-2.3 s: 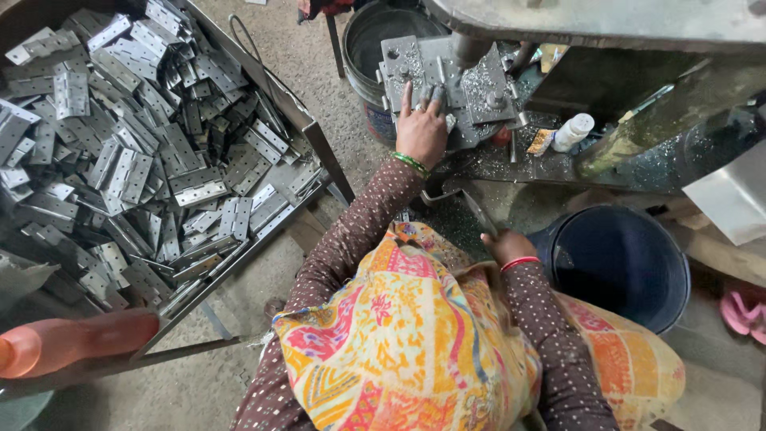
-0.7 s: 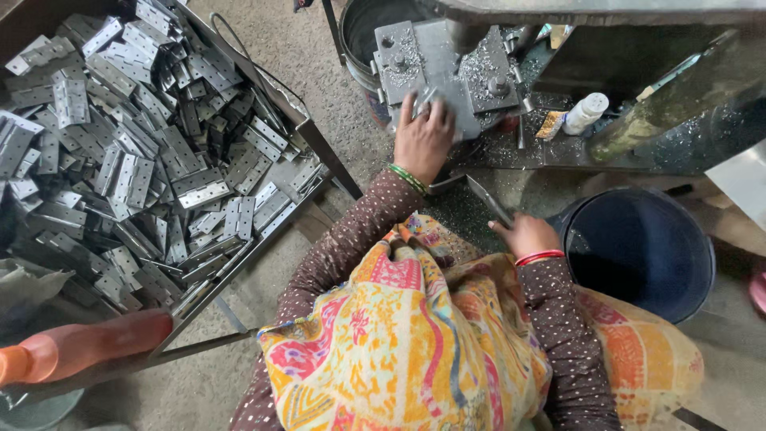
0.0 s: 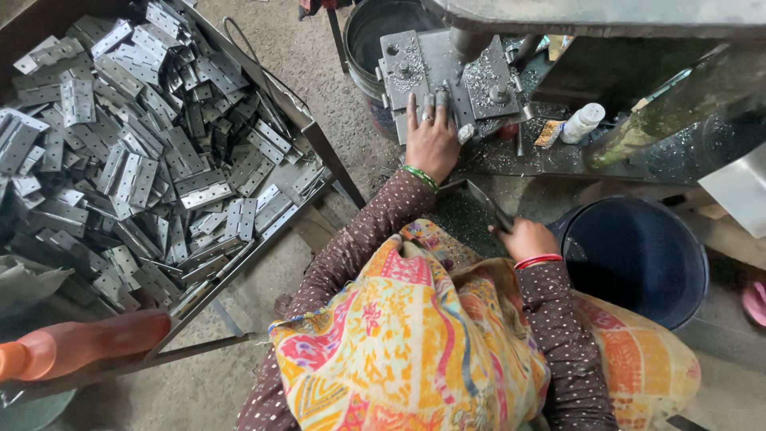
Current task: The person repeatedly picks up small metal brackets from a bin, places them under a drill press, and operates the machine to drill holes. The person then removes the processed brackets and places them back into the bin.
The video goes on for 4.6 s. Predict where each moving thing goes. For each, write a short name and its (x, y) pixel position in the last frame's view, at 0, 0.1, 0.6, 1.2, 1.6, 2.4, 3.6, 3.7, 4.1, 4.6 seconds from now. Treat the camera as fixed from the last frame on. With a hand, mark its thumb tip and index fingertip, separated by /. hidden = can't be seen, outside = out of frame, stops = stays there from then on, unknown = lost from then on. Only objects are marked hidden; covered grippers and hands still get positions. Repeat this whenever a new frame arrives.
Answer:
perforated steel hinge: (446, 104) (446, 103) (449, 100) (448, 89) (445, 69) (442, 54) stops
perforated steel hinge: hidden hidden hidden hidden hidden hidden (238, 209) (241, 205) (272, 173) (437, 118)
left hand: (449, 132)/(446, 104) (448, 130)/(444, 98) (446, 131)/(444, 106) (448, 137)/(447, 121) (440, 113)/(442, 95) (444, 105)/(444, 97) (247, 214)/(238, 205) (242, 217)/(239, 212) (258, 186)/(249, 164) (432, 154)/(427, 122)

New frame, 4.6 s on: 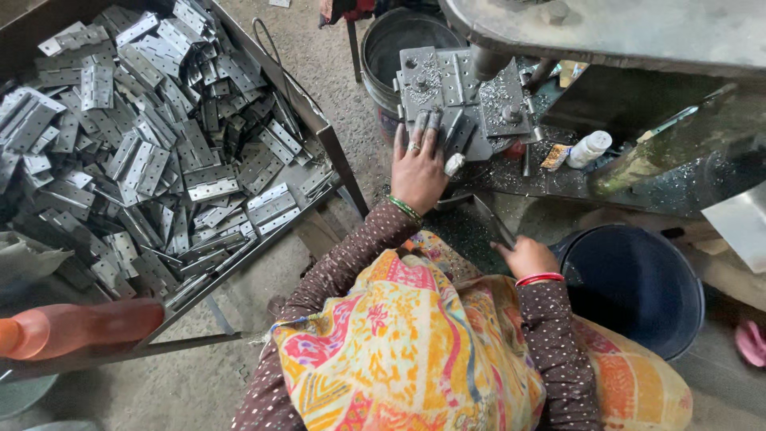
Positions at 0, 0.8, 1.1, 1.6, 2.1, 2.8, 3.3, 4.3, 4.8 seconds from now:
perforated steel hinge: (458, 78) (455, 73) (453, 69) (450, 62) (451, 53) hidden hidden hidden hidden
perforated steel hinge: (450, 129) (462, 120) (461, 117) (458, 109) (458, 95) (456, 83) (459, 80) (466, 124) (466, 120)
left hand: (442, 163)/(439, 132) (456, 151)/(455, 136) (456, 150)/(455, 130) (453, 141)/(451, 130) (452, 136)/(451, 125) (449, 124)/(450, 112) (453, 122)/(454, 108) (459, 169)/(464, 146) (460, 158)/(464, 129)

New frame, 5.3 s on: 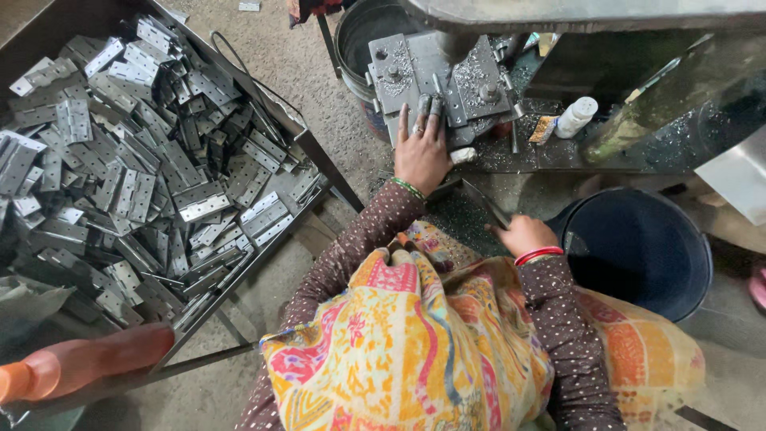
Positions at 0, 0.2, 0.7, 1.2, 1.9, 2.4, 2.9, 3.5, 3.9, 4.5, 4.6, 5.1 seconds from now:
perforated steel hinge: (439, 102) (440, 104) (468, 143) (417, 94) (441, 117) (439, 107) (436, 108) (440, 92) (434, 88) (431, 76) (432, 74) (432, 59)
left hand: (450, 152)/(439, 111) (455, 160)/(437, 118) (442, 149)/(446, 140) (440, 110)/(436, 100) (444, 149)/(439, 126) (436, 141)/(434, 117) (433, 137)/(432, 116) (436, 119)/(437, 110) (433, 134)/(433, 113) (429, 120)/(430, 108) (429, 124)/(431, 109) (428, 107)/(429, 104)
right hand: (487, 225)/(511, 231) (491, 220)/(513, 223) (489, 218)/(513, 222) (488, 219)/(513, 223) (495, 227)/(510, 224) (483, 233)/(500, 232) (480, 229)/(497, 232) (490, 228)/(507, 228) (479, 227)/(498, 231) stops

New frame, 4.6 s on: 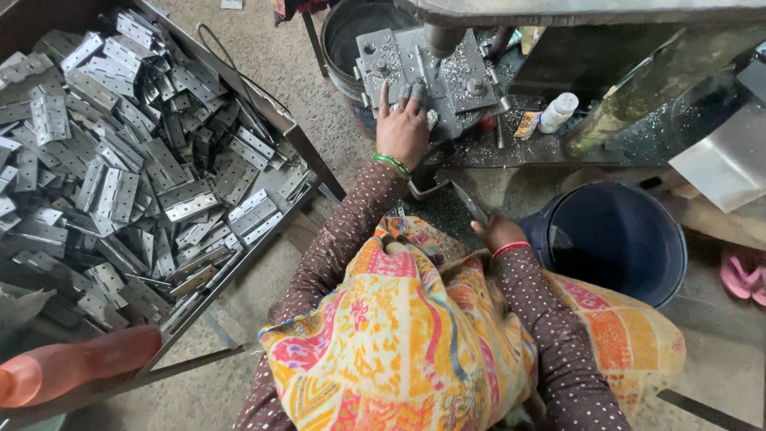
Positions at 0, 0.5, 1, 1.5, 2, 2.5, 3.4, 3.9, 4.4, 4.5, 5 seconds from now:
metal drill press lever handle: (470, 205) (472, 207) (517, 196) stops
left hand: (421, 120)/(423, 106) (420, 103)/(421, 101) (421, 195)/(433, 186) (460, 308)/(466, 281) (456, 305)/(456, 288) (457, 312)/(459, 295) (452, 313)/(453, 302) (452, 320)/(455, 303) (453, 324)/(454, 307) (454, 324)/(455, 306) (447, 340)/(457, 310)
right hand: (472, 222)/(491, 222) (474, 219)/(491, 219) (560, 201)/(572, 184) (540, 375)/(537, 355) (526, 369)/(526, 352) (522, 355)/(524, 341) (513, 349)/(518, 337) (510, 345)/(517, 335) (506, 341)/(516, 332) (505, 341)/(515, 332) (505, 333)/(517, 325)

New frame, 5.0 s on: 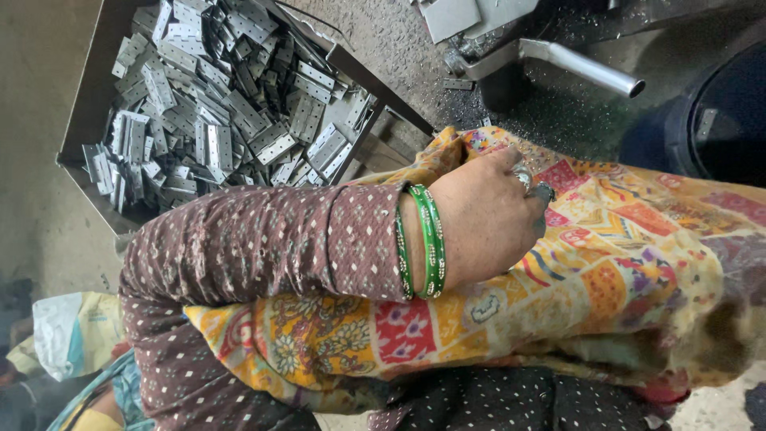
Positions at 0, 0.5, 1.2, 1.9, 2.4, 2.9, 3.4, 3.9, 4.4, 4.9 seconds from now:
metal drill press lever handle: (592, 69) (537, 91) (564, 62) (573, 55) (578, 56) (593, 67) (593, 74) (586, 76) (585, 78) (580, 73)
perforated steel hinge: hidden hidden hidden (304, 196) (299, 175) (368, 84) (485, 17) (475, 18) (485, 11) (506, 2)
left hand: (488, 268)/(502, 235) (401, 126)/(405, 119) (270, 180)/(268, 171) (298, 198)/(301, 184) (278, 181)/(275, 168) (357, 77)/(334, 54) (452, 41)/outside (495, 61)/(499, 17) (496, 60)/(505, 7) (510, 46)/(504, 10)
right hand: (574, 258)/(591, 249) (572, 100)/(583, 88) (624, 77)/(629, 74) (628, 67)/(635, 56) (639, 69)/(638, 63) (645, 76)/(645, 73) (630, 83)/(637, 75) (625, 81)/(631, 74) (621, 82)/(627, 76) (590, 103)/(628, 103)

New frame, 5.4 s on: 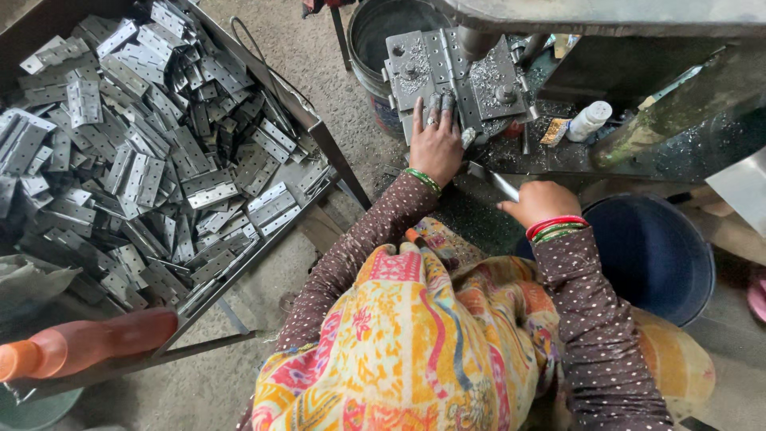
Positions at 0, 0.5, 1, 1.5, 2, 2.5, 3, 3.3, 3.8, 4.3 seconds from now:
metal drill press lever handle: (503, 186) (495, 211) (499, 199) (491, 213) (493, 213) (498, 197) (489, 210) (492, 202) (489, 204) (487, 206)
perforated steel hinge: (446, 55) (445, 57) (444, 54) (442, 53) (443, 42) (439, 38) (436, 38) (436, 23) hidden hidden
perforated steel hinge: (456, 105) (456, 107) (455, 104) (454, 102) (454, 90) (453, 88) (450, 88) (447, 76) (443, 73) (440, 50)
left hand: (454, 134)/(450, 115) (455, 135)/(453, 111) (454, 135)/(452, 107) (452, 136)/(447, 118) (448, 129)/(445, 111) (448, 130)/(447, 109) (448, 132)/(447, 108) (439, 118)/(439, 102) (439, 115)/(439, 103) (433, 105)/(432, 104)
right hand: (502, 208)/(527, 204) (494, 229)/(514, 233) (507, 227)/(524, 225) (490, 228)/(506, 232) (493, 231)/(513, 234) (506, 222)/(524, 222) (489, 231)/(507, 232) (499, 226)/(518, 228) (494, 227)/(512, 232) (488, 224)/(501, 230)

